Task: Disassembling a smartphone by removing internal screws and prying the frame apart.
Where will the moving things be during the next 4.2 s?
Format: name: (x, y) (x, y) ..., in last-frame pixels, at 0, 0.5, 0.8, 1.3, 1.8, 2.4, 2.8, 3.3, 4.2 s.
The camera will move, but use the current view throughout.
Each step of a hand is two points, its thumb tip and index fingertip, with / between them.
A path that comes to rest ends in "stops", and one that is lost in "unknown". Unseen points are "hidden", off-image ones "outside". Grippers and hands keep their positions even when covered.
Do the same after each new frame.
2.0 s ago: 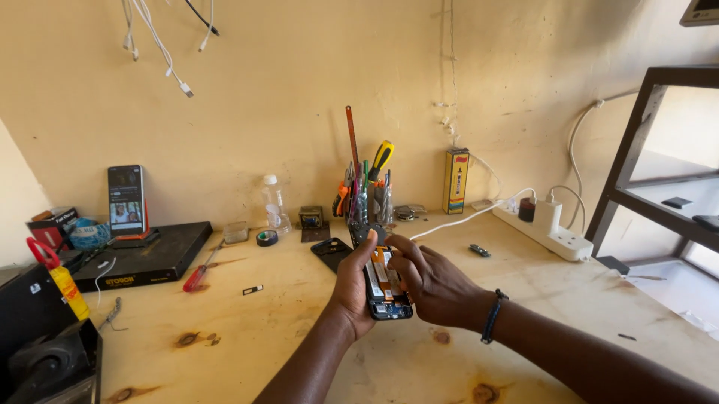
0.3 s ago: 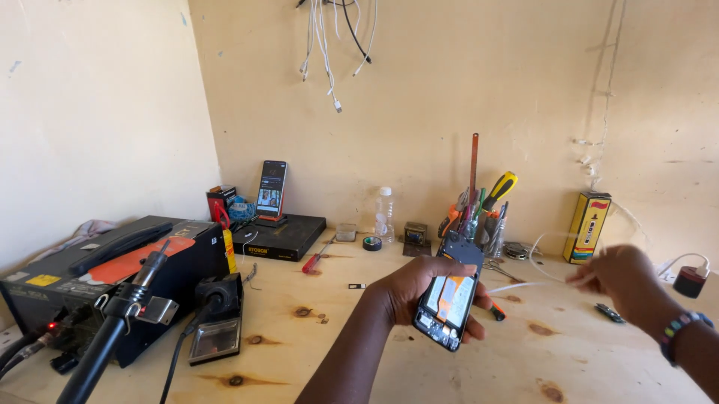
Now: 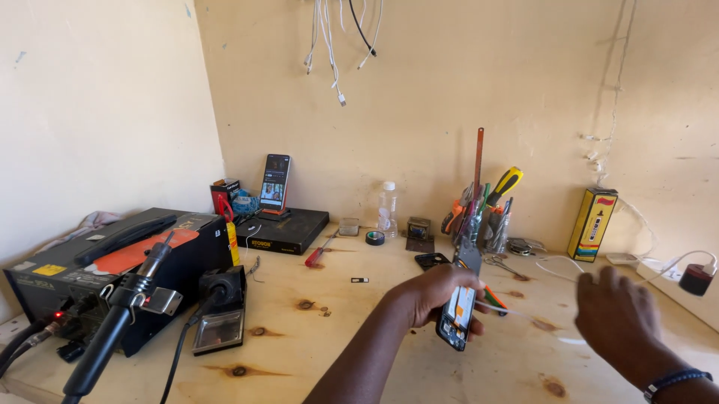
black smartphone with back removed: (460, 297) (443, 270) (407, 253) (416, 270) (413, 274) (419, 283) stops
white charging cable: (556, 275) (616, 327) (615, 324) (634, 334) (647, 339) (668, 347) (674, 348) stops
left hand: (479, 285)/(486, 299) (459, 235)/(462, 263) (392, 209)/(424, 237) (380, 224)/(411, 252) (383, 238)/(415, 262) (398, 238)/(416, 263) (402, 240)/(408, 273) (413, 229)/(401, 278) (431, 228)/(404, 285)
right hand: (590, 308)/(591, 290) (479, 333)/(469, 317) (421, 328)/(420, 322) (474, 314)/(450, 295) (455, 297)/(453, 295) (457, 306)/(454, 297) (468, 307)/(465, 311) stops

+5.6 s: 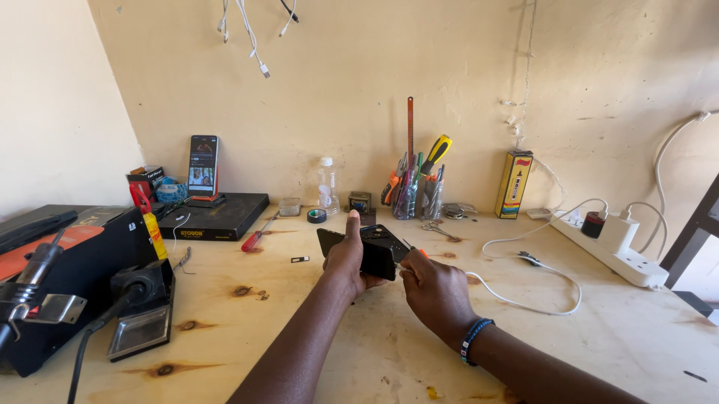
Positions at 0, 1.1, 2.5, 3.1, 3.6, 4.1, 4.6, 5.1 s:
black smartphone with back removed: (364, 254) (366, 252) (394, 211) (384, 209) (393, 216) (393, 217) (391, 216) (367, 209)
left hand: (352, 209)/(369, 242) (369, 203)/(335, 251) (412, 251)/(401, 221) (400, 239)/(389, 215) (399, 251)/(393, 215) (397, 254)/(390, 216) (403, 251)/(394, 219) (386, 232)/(375, 216)
right hand: (412, 273)/(410, 273) (410, 275)/(413, 272) (418, 254)/(415, 242) (409, 257)/(417, 233) (414, 252)/(425, 239) (413, 253)/(424, 243) (414, 257)/(424, 245) (409, 263)/(419, 253)

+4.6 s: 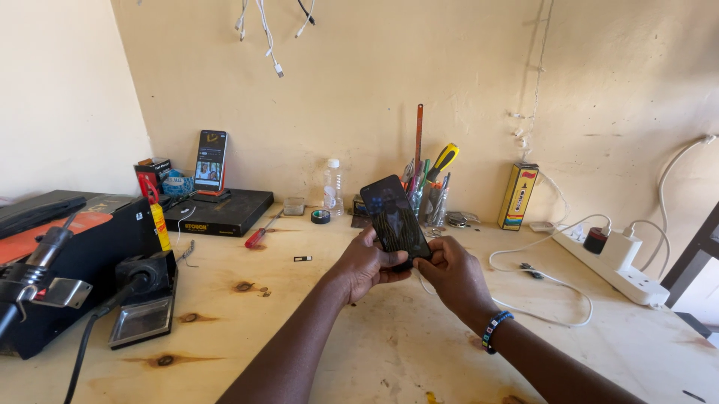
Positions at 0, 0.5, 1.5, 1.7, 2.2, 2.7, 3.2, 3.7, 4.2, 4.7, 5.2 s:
black smartphone with back removed: (394, 221) (371, 213) (382, 213) (385, 212) (385, 212) (380, 213) (352, 204) (366, 219) (383, 230) (379, 229) (376, 227)
left hand: (405, 256)/(397, 224) (389, 237)/(378, 220) (402, 238)/(388, 217) (402, 239)/(389, 219) (404, 239)/(390, 219) (400, 238)/(388, 219) (375, 227)/(362, 212) (383, 226)/(378, 225) (390, 233)/(390, 235) (391, 234)/(391, 235) (397, 237)/(391, 236)
right hand: (415, 262)/(426, 251) (410, 268)/(421, 259) (416, 264)/(424, 276) (418, 264)/(424, 274) (420, 265)/(423, 272) (412, 262)/(422, 270) (413, 267)/(419, 275) (411, 255)/(415, 255) (411, 255)/(417, 260) (415, 255)/(419, 259) (418, 254)/(425, 265)

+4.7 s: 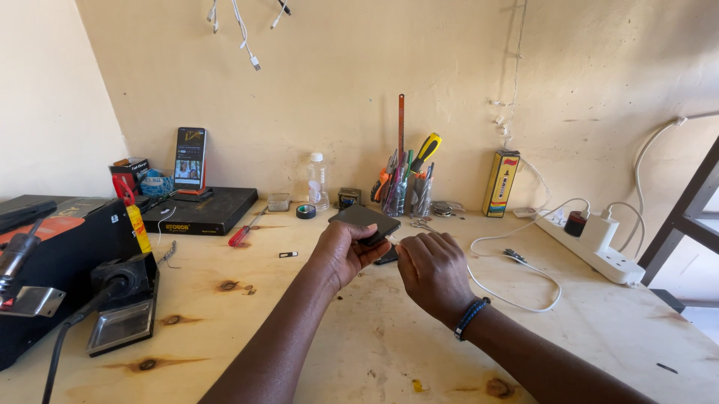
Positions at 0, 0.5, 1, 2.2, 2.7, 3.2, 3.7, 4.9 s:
black smartphone with back removed: (364, 222) (361, 221) (364, 219) (370, 202) (367, 199) (367, 201) (370, 198) (353, 188)
left hand: (376, 227)/(375, 227) (382, 229)/(376, 228) (386, 233)/(378, 229) (392, 228)/(379, 202) (400, 233)/(377, 207) (399, 235)/(371, 204) (399, 240)/(379, 213) (385, 229)/(363, 198)
right hand: (399, 246)/(403, 251) (403, 245)/(409, 257) (402, 248)/(410, 260) (401, 247)/(413, 257) (402, 247)/(413, 258) (401, 248)/(414, 263) (402, 249)/(414, 264) (393, 254)/(410, 237)

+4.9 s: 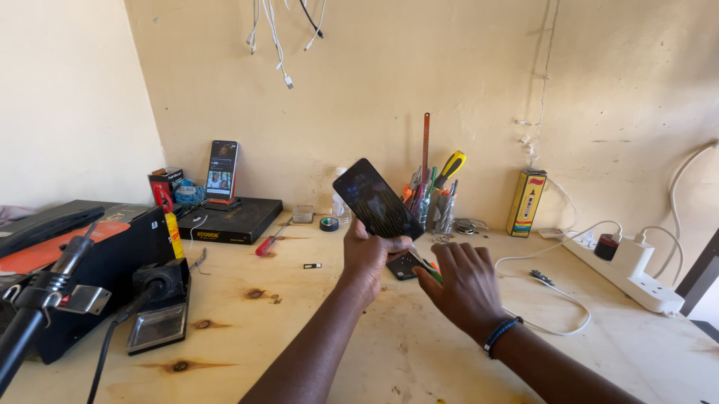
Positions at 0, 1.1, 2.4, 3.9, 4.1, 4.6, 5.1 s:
black smartphone with back removed: (379, 203) (383, 210) (396, 219) stops
left hand: (409, 244)/(387, 213) (409, 251)/(392, 221) (416, 268)/(402, 228) (413, 272)/(406, 227) (415, 273)/(405, 226) (415, 274)/(405, 227) (420, 270)/(407, 227)
right hand: (416, 270)/(434, 254) (417, 271)/(426, 247) (433, 264)/(431, 237) stops

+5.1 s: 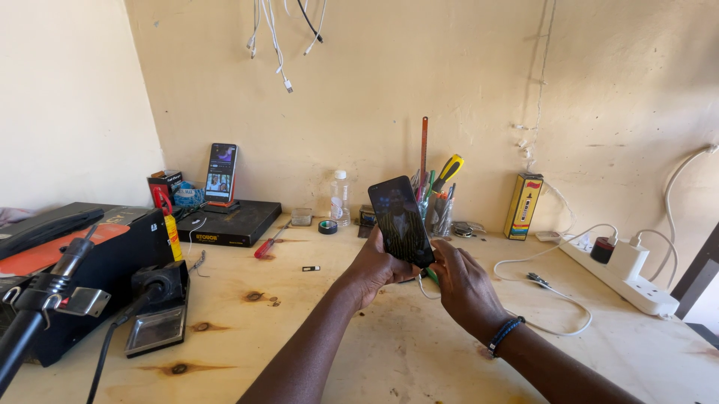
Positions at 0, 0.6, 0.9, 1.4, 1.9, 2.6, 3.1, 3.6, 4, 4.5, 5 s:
black smartphone with back removed: (401, 222) (401, 222) (401, 223) (394, 215) (339, 207) (388, 223) (389, 232) (388, 230) (394, 229) (396, 229) (400, 227)
white charging cable: (589, 311) (589, 311) (589, 312) (587, 312) (481, 264) (572, 309) stops
left hand: (420, 272)/(406, 229) (424, 263)/(406, 229) (423, 263)/(406, 229) (415, 248)/(396, 219) (369, 234)/(350, 215) (414, 256)/(396, 224) (377, 218)/(396, 230) (359, 222)/(399, 231) (366, 221)/(391, 221) (366, 219)/(401, 223) (373, 218)/(407, 223)
right hand: (434, 268)/(433, 242) (435, 267)/(434, 243) (436, 268)/(435, 243) (430, 260)/(438, 237) (462, 292)/(470, 275) (423, 283)/(432, 280) (427, 280)/(437, 288) (415, 292)/(416, 277) (422, 283)/(426, 279) (427, 282)/(441, 291) (431, 279)/(443, 289)

